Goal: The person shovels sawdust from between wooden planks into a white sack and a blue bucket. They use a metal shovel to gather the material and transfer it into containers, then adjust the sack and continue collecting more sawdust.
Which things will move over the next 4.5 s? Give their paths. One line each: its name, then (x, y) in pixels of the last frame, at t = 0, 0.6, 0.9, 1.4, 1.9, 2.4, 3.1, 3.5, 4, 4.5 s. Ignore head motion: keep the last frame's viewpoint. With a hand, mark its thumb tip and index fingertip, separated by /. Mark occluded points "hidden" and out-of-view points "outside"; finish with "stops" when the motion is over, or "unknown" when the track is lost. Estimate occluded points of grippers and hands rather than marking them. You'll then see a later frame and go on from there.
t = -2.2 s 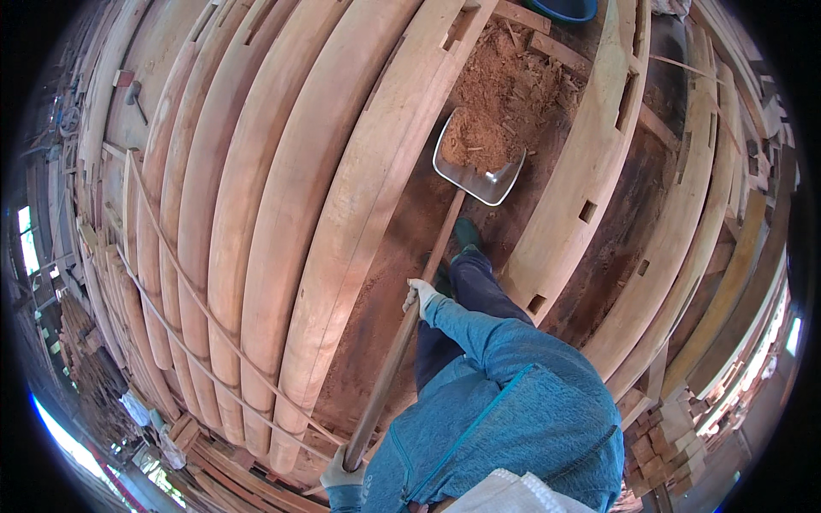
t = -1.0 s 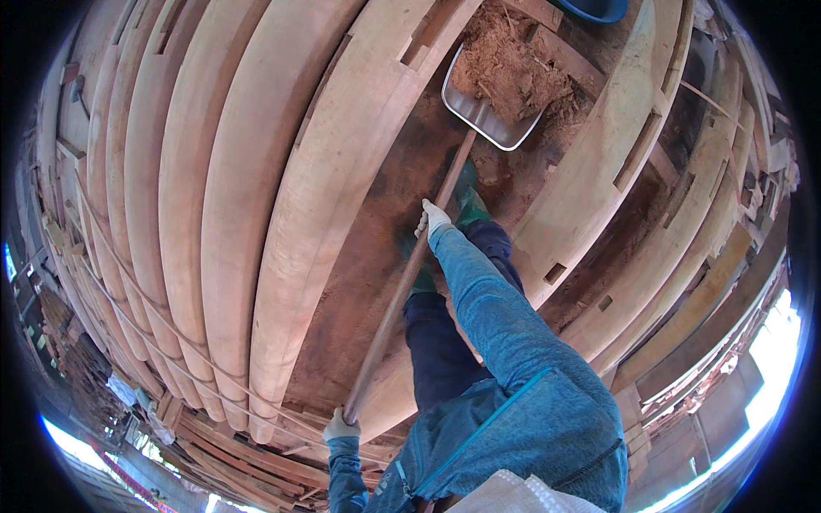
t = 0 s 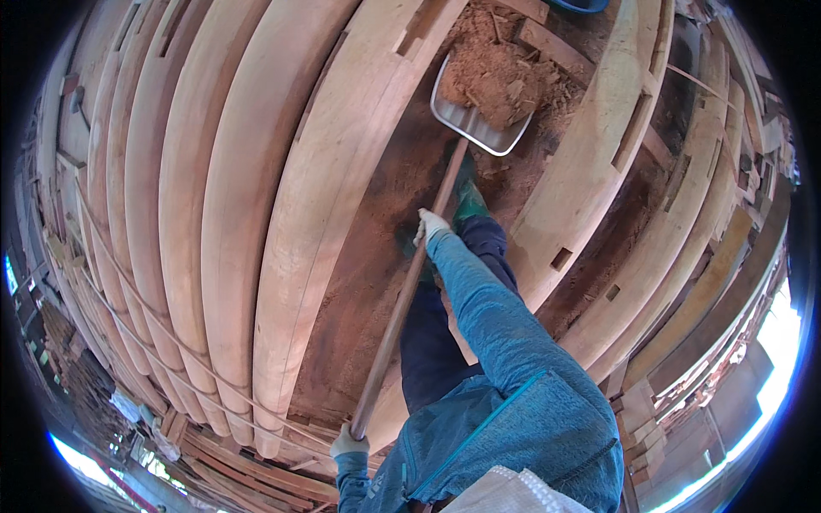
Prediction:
metal shovel with wooden handle: (473, 119) (480, 118) (524, 78) outside outside (585, 77) (500, 162) (529, 122) (516, 122) (513, 125)
left hand: (362, 434)/(352, 427) (355, 429)/(347, 424) (358, 426)/(347, 419) (434, 351)/(420, 332) (452, 297)/(436, 273) (342, 433)/(328, 419) (335, 490)/(316, 479) (397, 435)/(380, 427) (406, 419)/(395, 410) (380, 424)/(369, 415)
right hand: (423, 205)/(422, 217) (419, 216)/(418, 229) (444, 186)/(443, 200) (546, 84)/(546, 90) (573, 51)/(573, 55) (461, 202)/(459, 219) (407, 254)/(405, 267) (464, 216)/(464, 223) (457, 226)/(460, 235) (437, 237)/(439, 245)

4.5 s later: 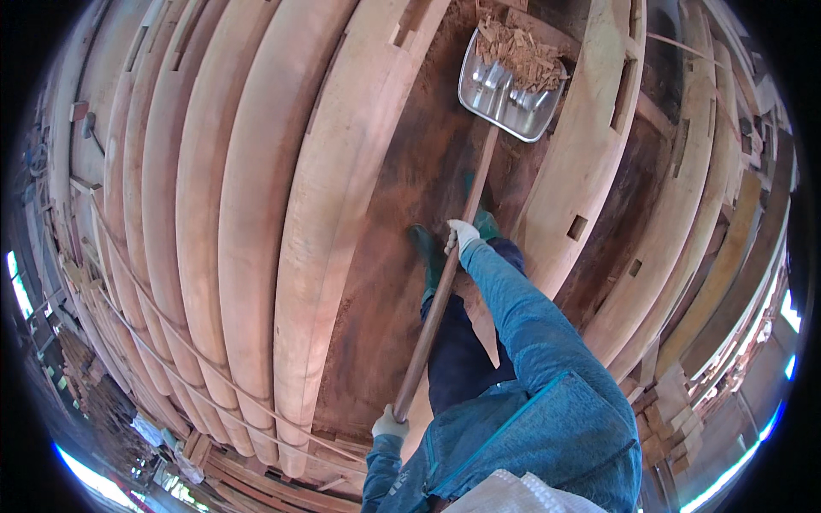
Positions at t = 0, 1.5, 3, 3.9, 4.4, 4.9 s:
metal shovel with wooden handle: (505, 99) (585, 8) (447, 110) (462, 121) (472, 61) (465, 76)
left hand: (406, 419)/(394, 411) (412, 375)/(397, 362) (462, 438)/(443, 437) (434, 449)/(408, 444) (448, 426)/(415, 417) (406, 420)/(381, 408)
right hand: (450, 218)/(452, 226) (527, 139)/(525, 157) (438, 207)/(439, 227) (428, 225)/(430, 242) (439, 161)/(436, 178) (458, 125)/(457, 139)

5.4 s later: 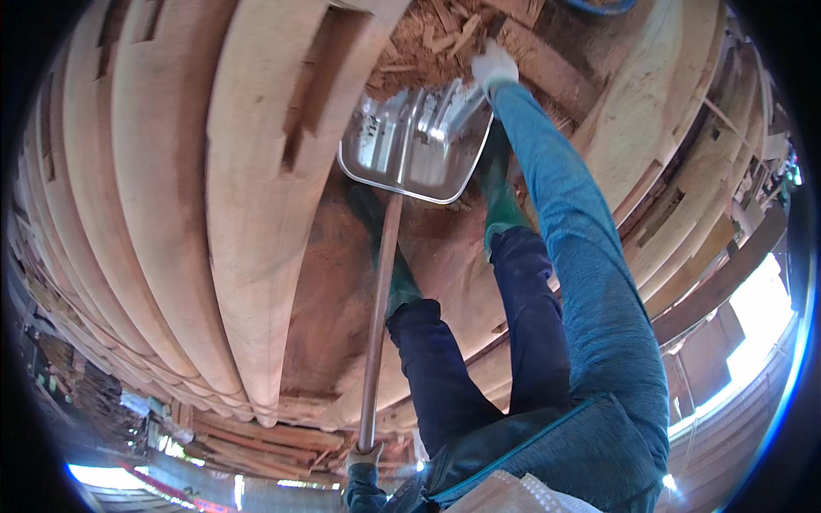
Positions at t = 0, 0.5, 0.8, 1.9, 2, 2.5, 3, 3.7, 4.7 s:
metal shovel with wooden handle: (412, 146) (384, 178) (381, 175) (403, 187) (405, 185) (400, 189) (402, 183) (395, 181) (417, 232)
left hand: (381, 447)/(367, 448) (381, 451)/(367, 451) (378, 448)/(367, 449) (381, 435)/(369, 433) (380, 435)/(368, 431) (381, 440)/(370, 435) (380, 432)/(366, 429) (374, 426)/(363, 421) (414, 445)/(402, 444)
right hand: (472, 53)/(481, 45) (443, 9)/(462, 5) (440, 16)/(465, 9) outside outside outside outside (433, 6)/outside (348, 21)/(350, 11)

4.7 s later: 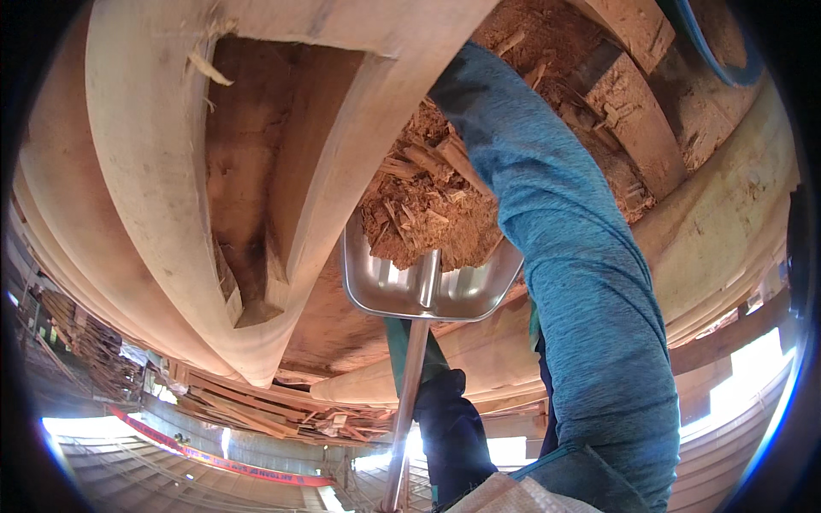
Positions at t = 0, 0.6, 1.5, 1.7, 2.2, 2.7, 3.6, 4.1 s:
metal shovel with wooden handle: (432, 256) (446, 241) (425, 230) (423, 223) (427, 219) (429, 216) (422, 226) (420, 225)
left hand: (397, 479)/(386, 475) (394, 479)/(384, 473) (373, 475)/(363, 469) (371, 475)/(361, 469) (367, 472)/(358, 466) (366, 474)/(356, 466) (356, 480)/(348, 473) (355, 475)/(344, 467)
right hand: outside outside (443, 122)/(462, 92) (504, 81)/(532, 47) (499, 91)/(523, 69) (538, 23)/(540, 11) (493, 100)/(493, 82) (466, 72)/(482, 55)

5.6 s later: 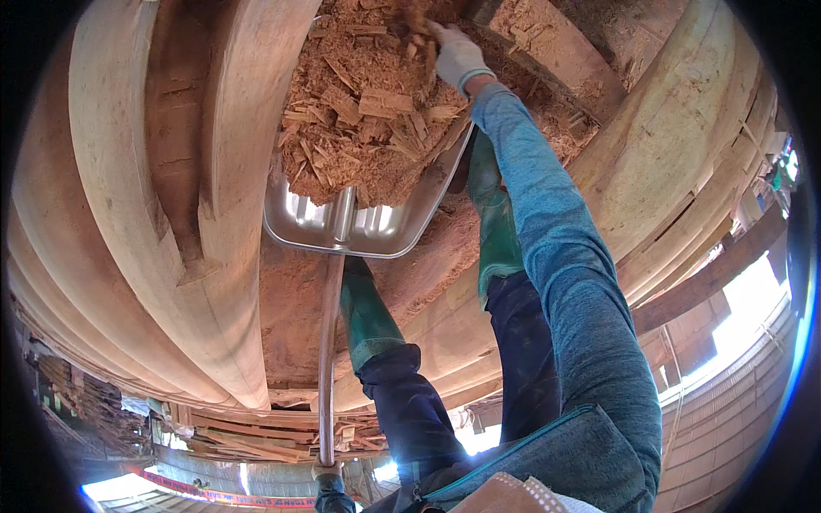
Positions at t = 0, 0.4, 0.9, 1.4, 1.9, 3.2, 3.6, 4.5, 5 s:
metal shovel with wooden handle: (354, 192) (358, 198) (368, 197) (374, 203) (374, 195) (360, 184) (357, 195) hidden hidden
left hand: (339, 460)/(328, 453) (343, 455)/(330, 446) (349, 448)/(337, 441) (348, 446)/(336, 442) (348, 444)/(337, 440) (349, 459)/(336, 454) (336, 497)/(323, 493) (382, 492)/(379, 476) (414, 483)/(405, 465)
right hand: (435, 50)/(431, 21) (422, 59)/(401, 30) (376, 91)/(349, 72) (326, 1)/outside (413, 41)/(436, 29) (330, 296)/(326, 301) (314, 302)/(323, 317) (637, 144)/(636, 167) (760, 149)/(752, 156)

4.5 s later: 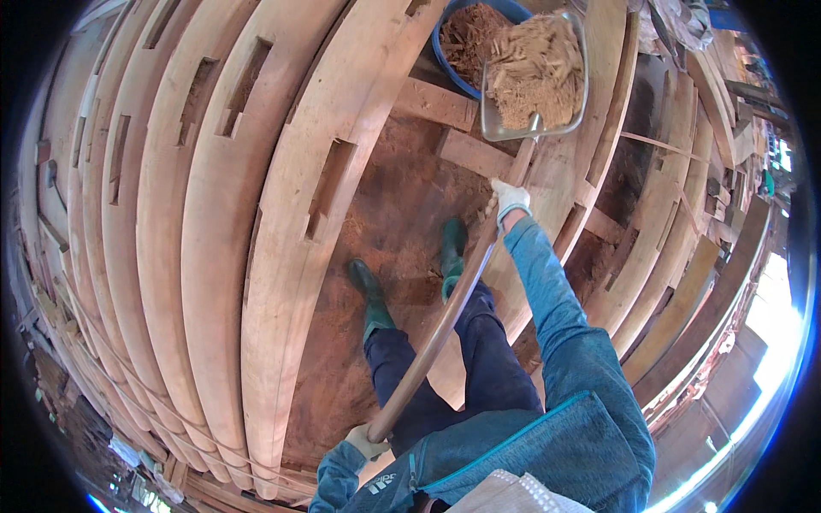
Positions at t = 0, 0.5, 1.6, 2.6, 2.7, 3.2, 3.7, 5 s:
metal shovel with wooden handle: (534, 103) (585, 59) (390, 287) (477, 259) (480, 264) (437, 247) (476, 239) (455, 242)
left hand: (388, 446)/(387, 433) (415, 420)/(409, 404) (196, 473)/(189, 466) (174, 445)/(164, 430) (173, 427)/(165, 409) (119, 410)/(110, 389) (102, 299)/(105, 281) (109, 349)/(106, 323)
right hand: (493, 179)/(495, 187) (532, 145)/(535, 151) (301, 320)/(301, 329) (374, 252)/(369, 266) (386, 250)/(382, 264) (330, 254)/(323, 258) (380, 211)/(373, 216) (356, 232)/(349, 240)

